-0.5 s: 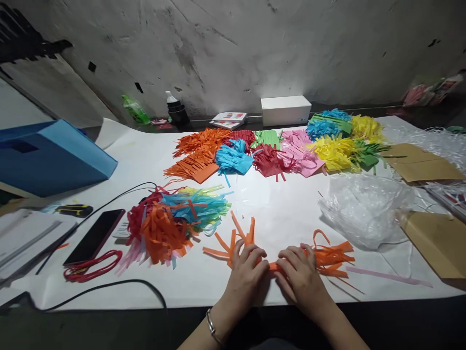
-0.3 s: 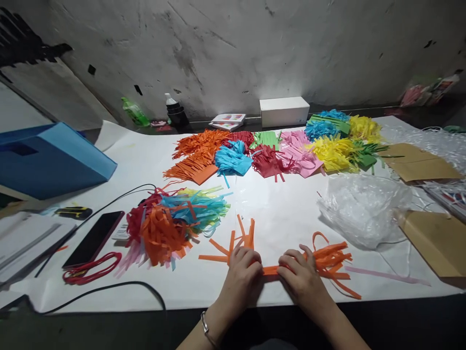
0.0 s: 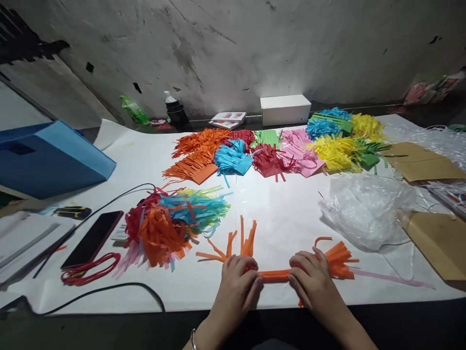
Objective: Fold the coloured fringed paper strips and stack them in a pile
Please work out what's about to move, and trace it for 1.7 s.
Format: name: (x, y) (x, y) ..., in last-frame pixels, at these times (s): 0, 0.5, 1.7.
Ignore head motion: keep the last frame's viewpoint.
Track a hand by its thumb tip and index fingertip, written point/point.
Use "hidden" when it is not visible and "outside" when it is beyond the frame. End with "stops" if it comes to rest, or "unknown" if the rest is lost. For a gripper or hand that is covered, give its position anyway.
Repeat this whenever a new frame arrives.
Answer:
left hand: (256, 274)/(260, 281) (267, 281)/(270, 286) (262, 280)/(270, 285)
right hand: (293, 272)/(290, 278) (280, 280)/(283, 285) (289, 286)/(279, 291)

